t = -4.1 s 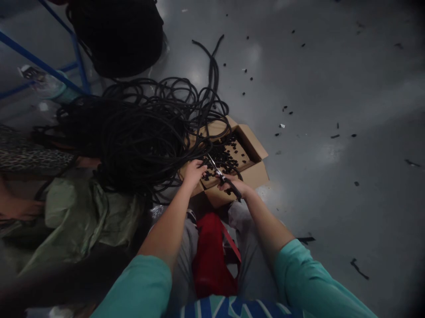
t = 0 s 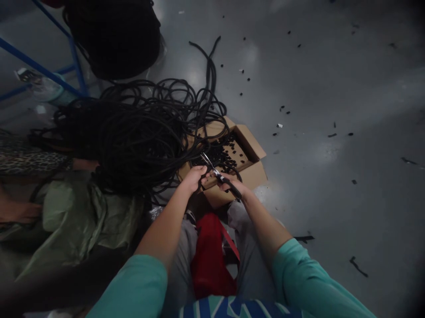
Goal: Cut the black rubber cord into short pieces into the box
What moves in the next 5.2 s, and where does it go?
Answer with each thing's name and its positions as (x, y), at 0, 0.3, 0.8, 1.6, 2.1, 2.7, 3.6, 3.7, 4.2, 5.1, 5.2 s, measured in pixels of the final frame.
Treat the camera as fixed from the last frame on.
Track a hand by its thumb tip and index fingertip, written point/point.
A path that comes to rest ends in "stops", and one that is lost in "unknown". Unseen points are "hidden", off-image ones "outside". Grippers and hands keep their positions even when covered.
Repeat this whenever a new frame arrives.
black-handled scissors: (217, 174) (217, 174) (221, 172) (218, 175) (219, 175) (219, 175) (215, 174) (216, 174) (215, 175) (223, 167) (222, 169)
black rubber cord: (201, 177) (201, 176) (200, 176) (200, 176) (202, 171) (202, 167) (200, 165) (202, 166) (199, 165) (196, 161) (196, 162)
left hand: (212, 165)/(208, 173) (210, 164)/(209, 171) (209, 165)/(208, 169) (210, 169)/(207, 169) (211, 169)/(210, 171) (209, 168)/(208, 166) (207, 169)/(206, 165) (207, 169)/(207, 166) (202, 166)/(203, 163) (201, 161)/(202, 158) (200, 160)/(202, 156)
right hand: (221, 188)/(212, 177) (221, 188)/(213, 178) (225, 187)/(216, 176) (224, 190)/(214, 180) (223, 189)/(213, 178) (222, 189)/(214, 180) (220, 189)/(211, 178) (219, 189)/(210, 177) (219, 189)/(210, 179) (222, 177)/(217, 172) (222, 177)/(217, 175)

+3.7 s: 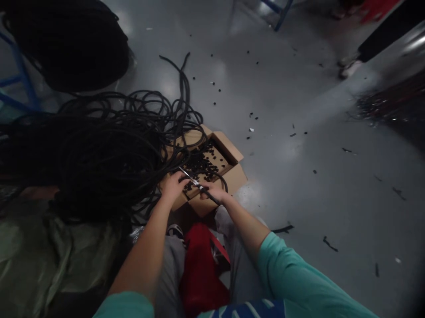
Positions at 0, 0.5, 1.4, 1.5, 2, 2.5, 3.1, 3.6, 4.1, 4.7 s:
black-handled scissors: (197, 184) (197, 185) (203, 176) (202, 178) (197, 185) stops
left hand: (188, 180)/(188, 177) (183, 177)/(184, 174) (181, 172)/(182, 169) (180, 172)/(181, 168) (186, 176)/(183, 176) (190, 179)/(187, 177) (189, 178)/(189, 182) (188, 178)/(185, 177) stops
right hand: (202, 198)/(192, 187) (202, 198)/(192, 189) (202, 186)/(199, 182) (203, 187)/(198, 185) (200, 198)/(195, 191) (201, 197)/(196, 188) (200, 197)/(195, 183) (202, 197)/(195, 187) stops

